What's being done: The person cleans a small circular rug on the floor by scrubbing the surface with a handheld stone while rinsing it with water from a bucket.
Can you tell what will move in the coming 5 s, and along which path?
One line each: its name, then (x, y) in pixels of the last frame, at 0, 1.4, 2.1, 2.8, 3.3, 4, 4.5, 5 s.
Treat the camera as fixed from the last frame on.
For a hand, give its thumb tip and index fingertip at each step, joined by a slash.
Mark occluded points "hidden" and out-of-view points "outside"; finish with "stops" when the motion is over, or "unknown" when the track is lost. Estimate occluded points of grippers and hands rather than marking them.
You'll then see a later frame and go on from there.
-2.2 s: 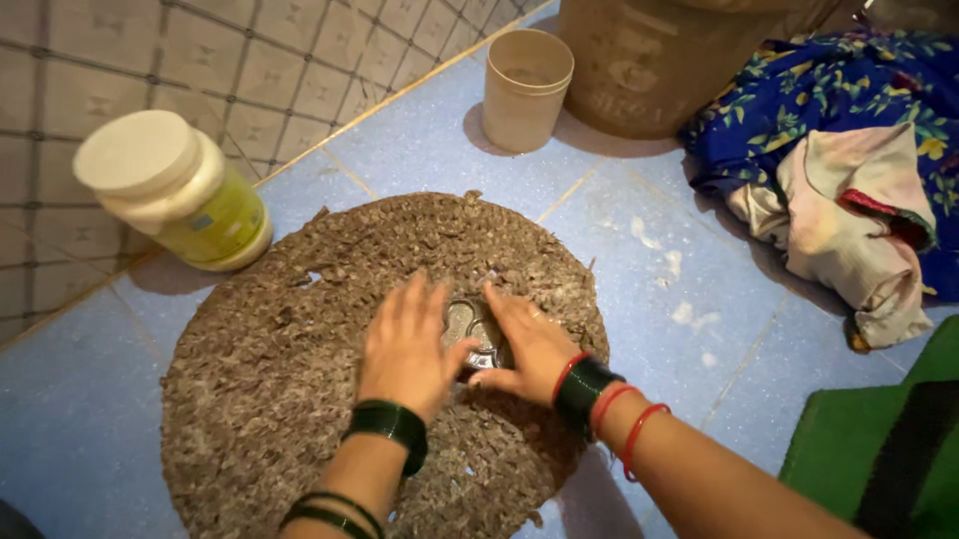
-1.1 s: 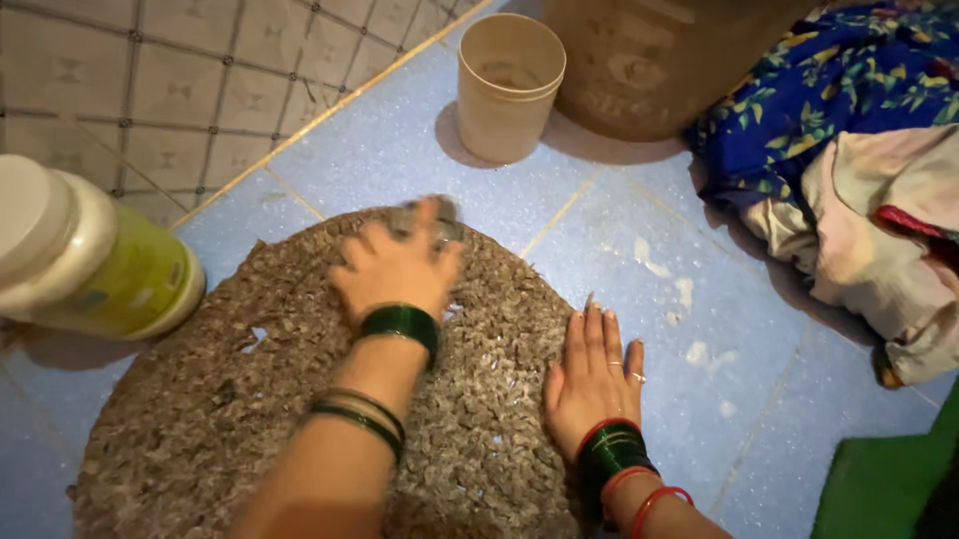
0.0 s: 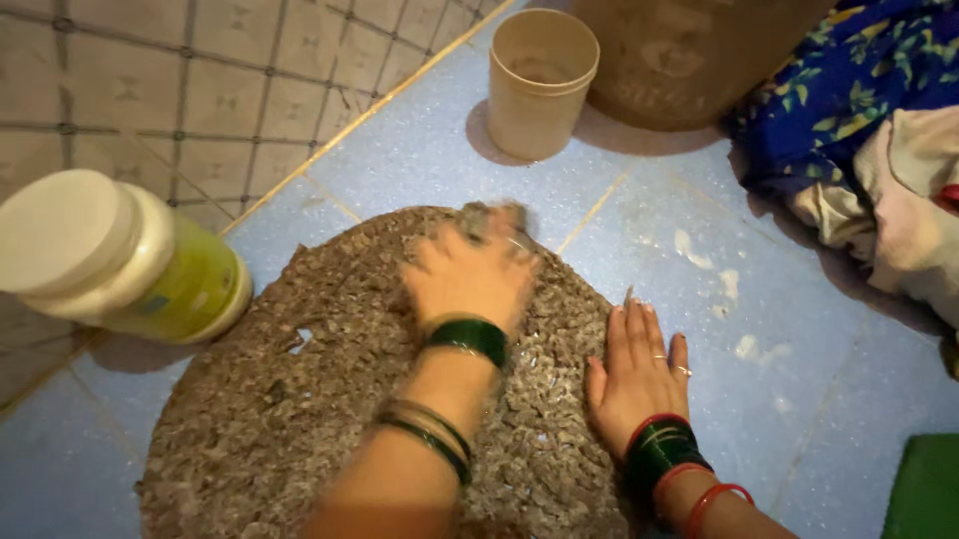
round brown shaggy rug: (382, 419) (382, 419) (382, 419) (382, 419) (382, 419) (382, 419) (382, 419) (447, 372)
grey oval scrubber: (493, 231) (449, 304) (433, 367) (501, 516) (500, 516) (627, 400) (619, 416) (643, 370)
left hand: (529, 266)/(496, 226) (482, 338)/(460, 281) (506, 530)/(414, 412) outside/(384, 437) outside/(439, 428) outside/(439, 433) outside/(437, 433) outside/(408, 436)
right hand: (595, 364)/(622, 310) (603, 368)/(628, 315) (474, 409)/(409, 316) outside/(472, 489) outside/(491, 467) (617, 452)/(598, 381) (634, 458)/(586, 396) (649, 424)/(623, 350)

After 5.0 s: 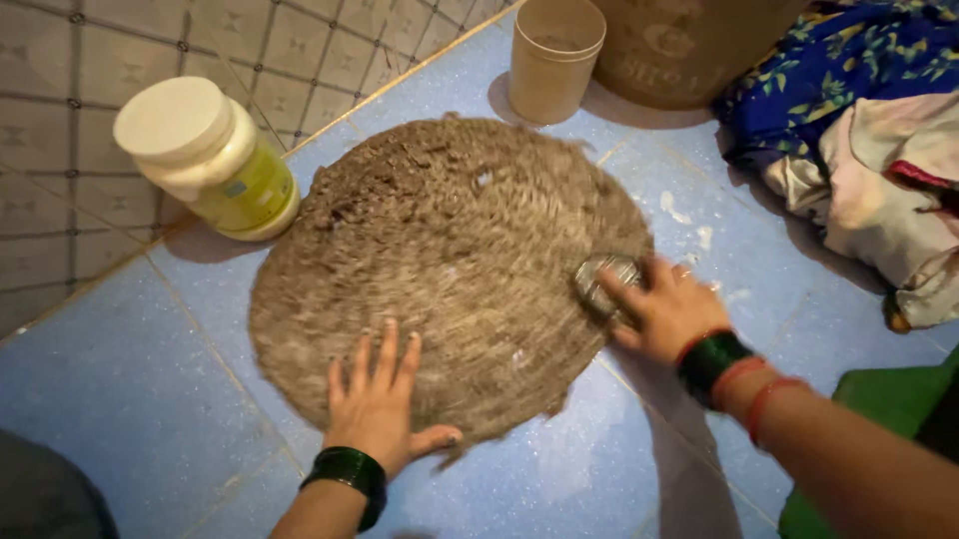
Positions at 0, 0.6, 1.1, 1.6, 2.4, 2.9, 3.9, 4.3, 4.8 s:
round brown shaggy rug: (450, 280) (470, 273) stops
grey oval scrubber: (613, 289) (624, 282) (602, 319) (613, 312) (548, 351) (621, 284) (488, 396) (590, 278) (632, 278)
left hand: (463, 436)/(413, 335) (477, 431)/(432, 327) (474, 432)/(430, 326) (475, 430)/(429, 325) (477, 432)/(433, 323) (485, 413)/(436, 325) (474, 462)/(434, 331) (487, 429)/(432, 319) (492, 427)/(435, 318)
right hand: (615, 334)/(597, 273) (606, 320)/(616, 264) (595, 363)/(596, 311) (604, 354)/(603, 295) (551, 397)/(545, 337) (602, 320)/(618, 262) (502, 422)/(483, 348) (570, 311)/(587, 257) (610, 308)/(623, 252)

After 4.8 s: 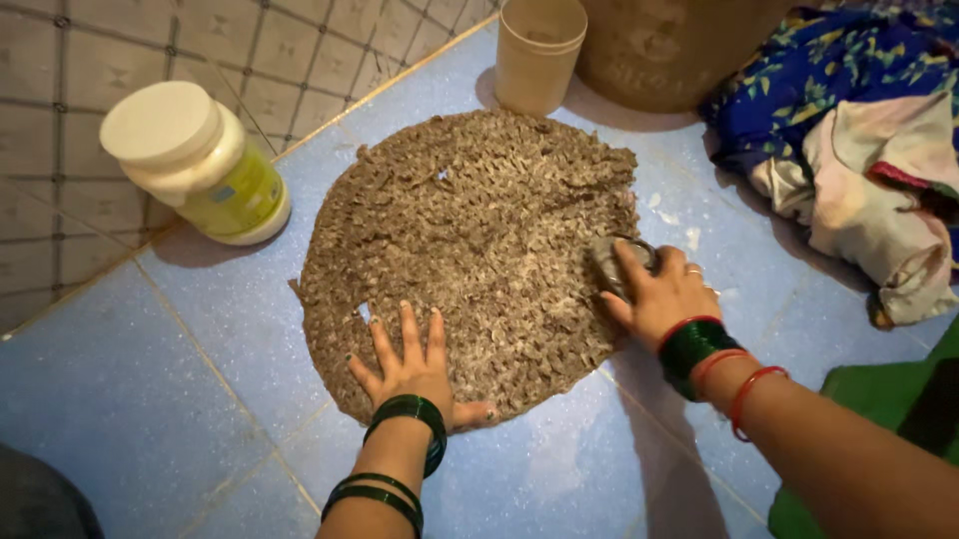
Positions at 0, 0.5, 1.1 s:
grey oval scrubber: (628, 269) (653, 270) (628, 267)

